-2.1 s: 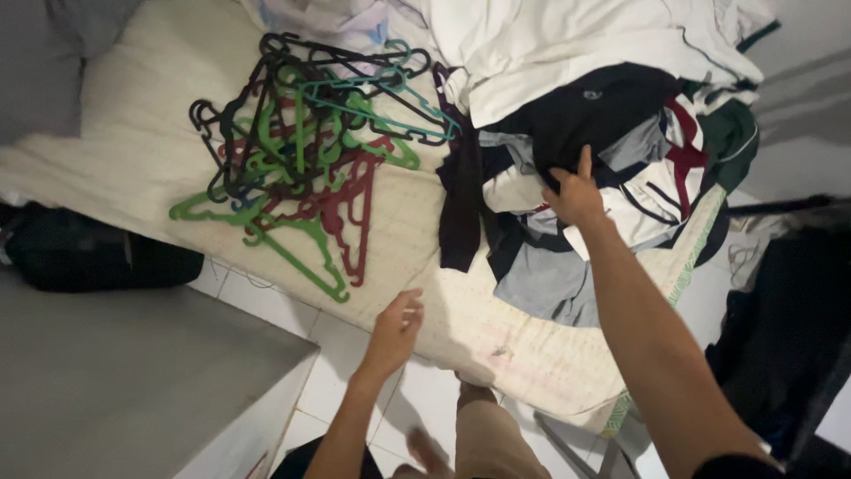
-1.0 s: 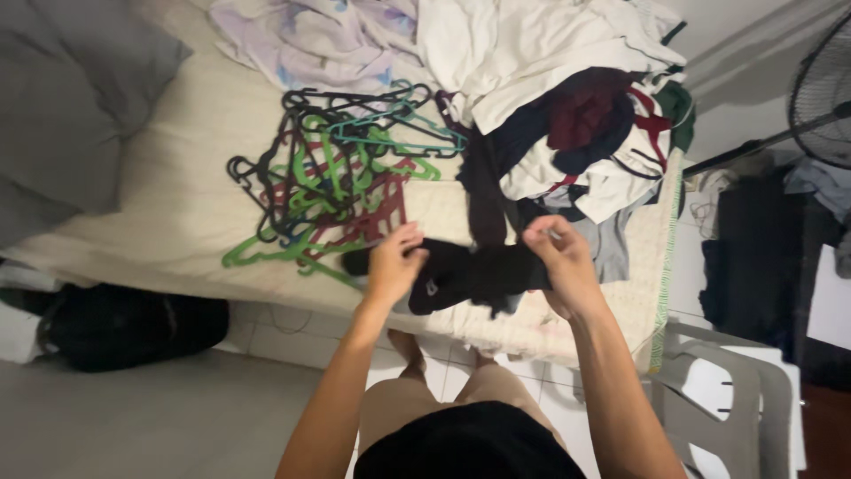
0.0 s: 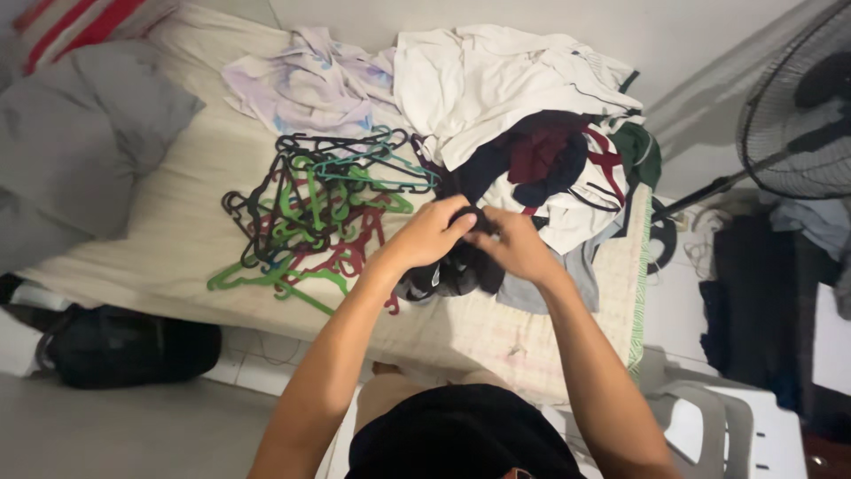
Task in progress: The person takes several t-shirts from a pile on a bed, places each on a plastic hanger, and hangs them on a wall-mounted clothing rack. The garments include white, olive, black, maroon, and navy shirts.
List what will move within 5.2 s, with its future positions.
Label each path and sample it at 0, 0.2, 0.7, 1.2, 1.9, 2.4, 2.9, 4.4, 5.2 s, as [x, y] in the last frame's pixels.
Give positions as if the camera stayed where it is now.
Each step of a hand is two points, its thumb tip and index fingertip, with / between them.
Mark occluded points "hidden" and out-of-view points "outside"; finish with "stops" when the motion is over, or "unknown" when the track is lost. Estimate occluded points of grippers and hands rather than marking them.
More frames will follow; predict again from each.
black and gray 01 jersey: [459, 259] [469, 242] [413, 257] [323, 273] [279, 263] [285, 254] [306, 244] [272, 206] [178, 212]
black plastic hanger: hidden hidden hidden [247, 197] [218, 171] [191, 144] [251, 162] [289, 172] [49, 113]
left hand: [469, 220]/[461, 218] [433, 229]/[436, 206] [339, 240]/[339, 221] [268, 295]/[268, 268] [226, 276]/[232, 263] [232, 258]/[234, 240] [247, 188]/[240, 178] [261, 142]/[254, 118] [58, 103]/[52, 91]
right hand: [468, 241]/[476, 229] [509, 204]/[505, 205] [445, 266]/[443, 251] [378, 266]/[378, 260] [293, 259]/[286, 249] [308, 202]/[315, 206] [393, 240]/[401, 255] [364, 176]/[374, 202] [321, 202]/[322, 191]

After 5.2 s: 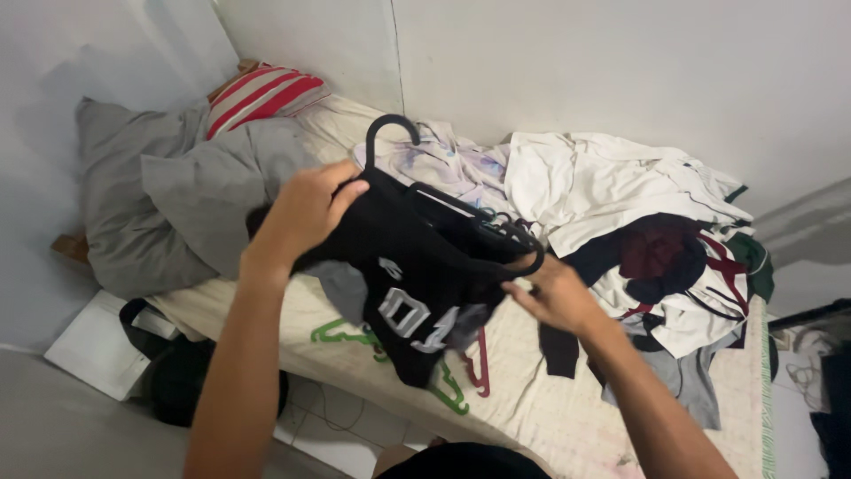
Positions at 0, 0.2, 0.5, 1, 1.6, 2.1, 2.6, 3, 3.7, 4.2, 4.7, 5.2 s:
black and gray 01 jersey: [406, 279] [429, 276] [456, 286] [495, 251] [545, 260] [601, 252] [636, 268] [600, 302] outside outside outside outside
black plastic hanger: [419, 200] [394, 189] [461, 213] [538, 182] [608, 185] [719, 168] [782, 196] [661, 266] outside outside outside hidden
left hand: [368, 184]/[360, 173] [364, 189]/[355, 178] [445, 208]/[438, 197] [403, 182]/[400, 182] [489, 205]/[474, 198] [553, 187]/[544, 179] [493, 251]/[501, 222] [542, 296]/[527, 281] outside outside outside unknown
right hand: [511, 286]/[513, 276] [550, 264]/[551, 256] [534, 222]/[523, 206] [598, 215]/[597, 212] [685, 195]/[687, 168] [768, 197]/[778, 183] [795, 218]/[809, 212] [679, 240]/[691, 224] [557, 466]/[527, 450] outside/[586, 471] outside outside

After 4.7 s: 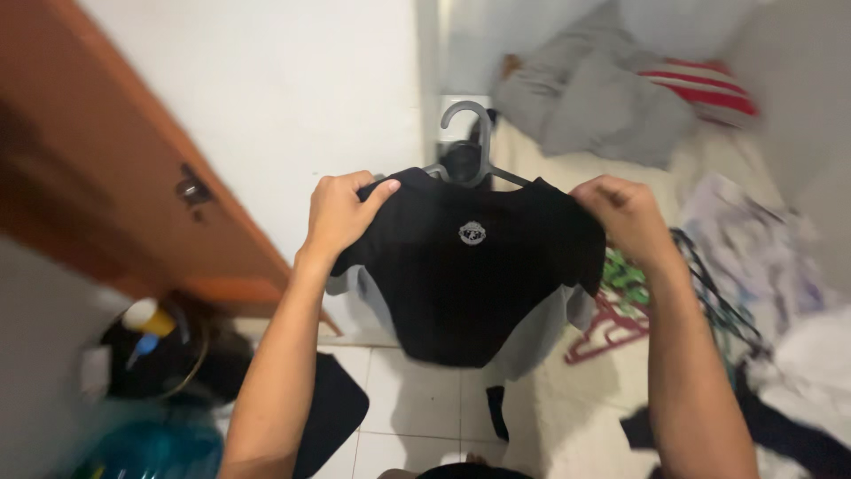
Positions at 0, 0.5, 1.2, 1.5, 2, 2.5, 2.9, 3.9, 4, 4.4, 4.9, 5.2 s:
black and gray 01 jersey: [465, 266] [336, 233] outside outside hidden hidden hidden outside outside hidden hidden hidden
black plastic hanger: [468, 170] [303, 143] outside outside hidden hidden hidden hidden hidden hidden hidden hidden
left hand: [397, 182]/[378, 191] [158, 253]/[154, 265] outside unknown
right hand: [584, 195]/[577, 201] [418, 136]/[419, 144] outside outside unknown

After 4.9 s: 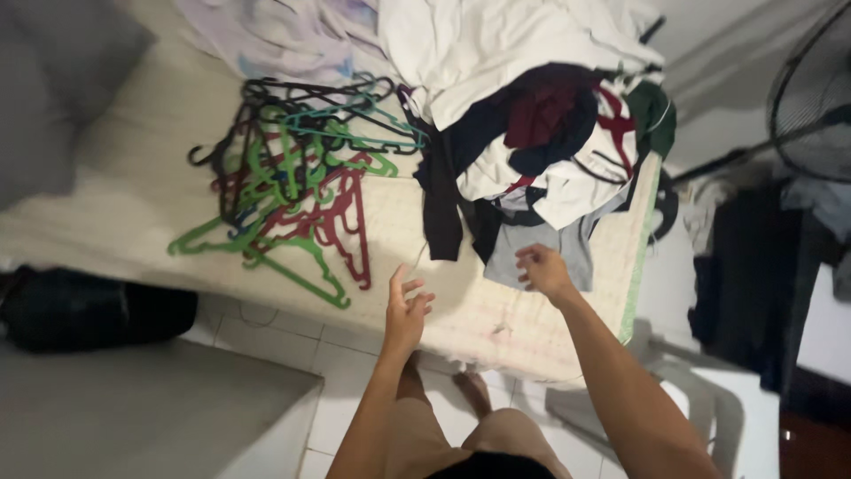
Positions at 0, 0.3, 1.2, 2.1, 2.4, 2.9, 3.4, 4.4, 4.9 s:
dark brown long-sleeve shirt: [441, 200] [441, 200] [476, 198] [531, 230] [524, 239] [500, 253] [502, 272] [496, 229] [483, 220]
left hand: [420, 297]/[404, 267] [376, 251]/[380, 242] [466, 210]/[468, 202] [496, 241]/[493, 237] [517, 284]/[497, 253] [413, 280]/[410, 284] [447, 282]/[427, 241] [470, 158]/[428, 185] [441, 212]/[432, 196]
right hand: [525, 261]/[517, 257] [456, 230]/[454, 233] [439, 384]/[439, 383] [519, 315]/[523, 316] [583, 272]/[550, 271] [547, 292]/[511, 269] [558, 257]/[526, 263] [597, 136]/[577, 139] [557, 119]/[560, 114]

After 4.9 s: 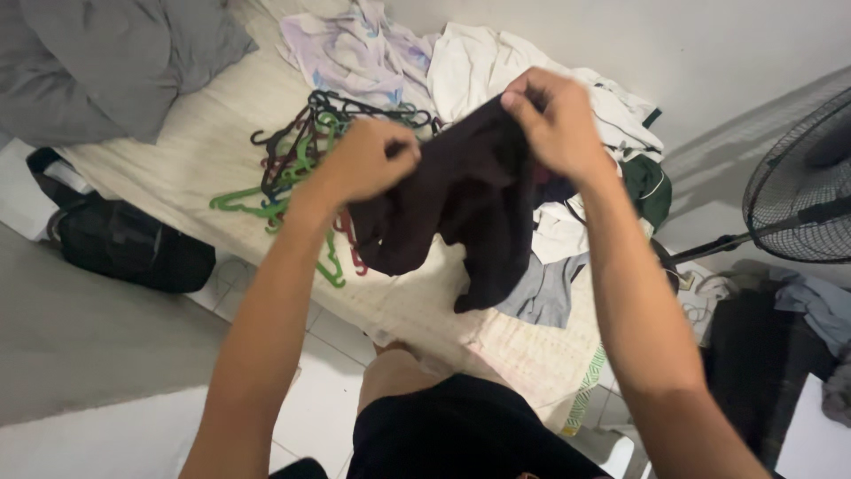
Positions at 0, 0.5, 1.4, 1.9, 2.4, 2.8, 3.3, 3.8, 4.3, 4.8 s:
dark brown long-sleeve shirt: [459, 200] [442, 258] [361, 250] [314, 242] [316, 227] [356, 238] [381, 233] [428, 199] [388, 152] [400, 175]
black plastic hanger: [286, 140] [286, 140] [286, 140] [280, 139] [293, 143] [342, 190] [400, 227] [471, 184] [437, 122] [400, 87]
left hand: [416, 155]/[412, 145] [416, 238]/[412, 228] [287, 238]/[292, 227] [261, 253]/[260, 251] [264, 239]/[265, 235] [290, 215]/[296, 210] [349, 173]/[337, 169] [423, 147]/[423, 128] [377, 79]/[354, 56] [353, 94]/[319, 99]
right hand: [505, 101]/[510, 101] [486, 226]/[482, 215] [338, 210]/[338, 213] [260, 189]/[258, 179] [290, 175]/[296, 161] [362, 186]/[367, 195] [436, 250]/[446, 254] [471, 212]/[469, 211] [477, 174]/[453, 198] [577, 148]/[564, 171]

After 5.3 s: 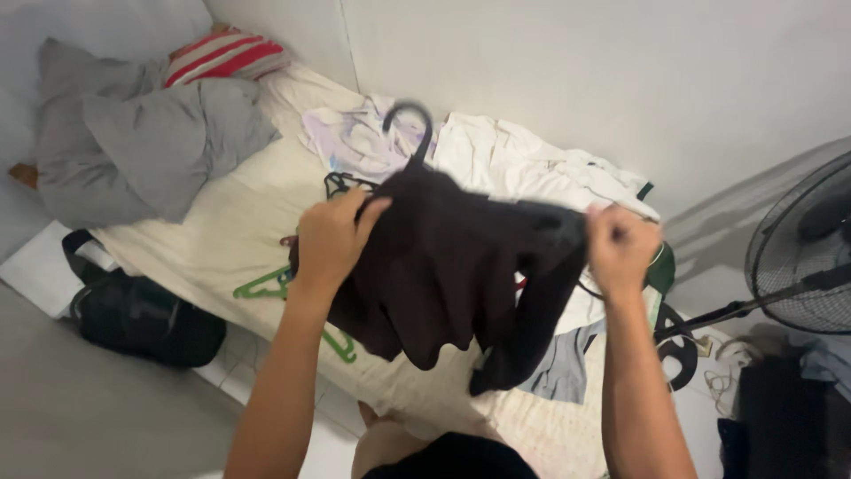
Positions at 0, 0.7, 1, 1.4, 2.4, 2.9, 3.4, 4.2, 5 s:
dark brown long-sleeve shirt: [432, 266] [466, 305] [448, 280] [433, 281] [398, 299] [396, 320] [429, 297] [459, 268] [451, 288]
black plastic hanger: [419, 173] [447, 247] [429, 208] [403, 205] [395, 234] [377, 255] [415, 230] [474, 181] [415, 211]
left hand: [385, 200]/[361, 211] [413, 275]/[392, 289] [393, 242]/[370, 250] [368, 234]/[346, 246] [349, 250]/[328, 266] [347, 272]/[327, 287] [381, 260]/[370, 263] [373, 238]/[351, 243] [373, 262]/[360, 259]
right hand: [596, 207]/[600, 232] [597, 266]/[588, 291] [581, 228]/[584, 255] [557, 228]/[559, 254] [505, 285]/[520, 299] [511, 299]/[514, 305] [491, 254]/[509, 235] [529, 222]/[545, 198] [535, 221]/[532, 192]

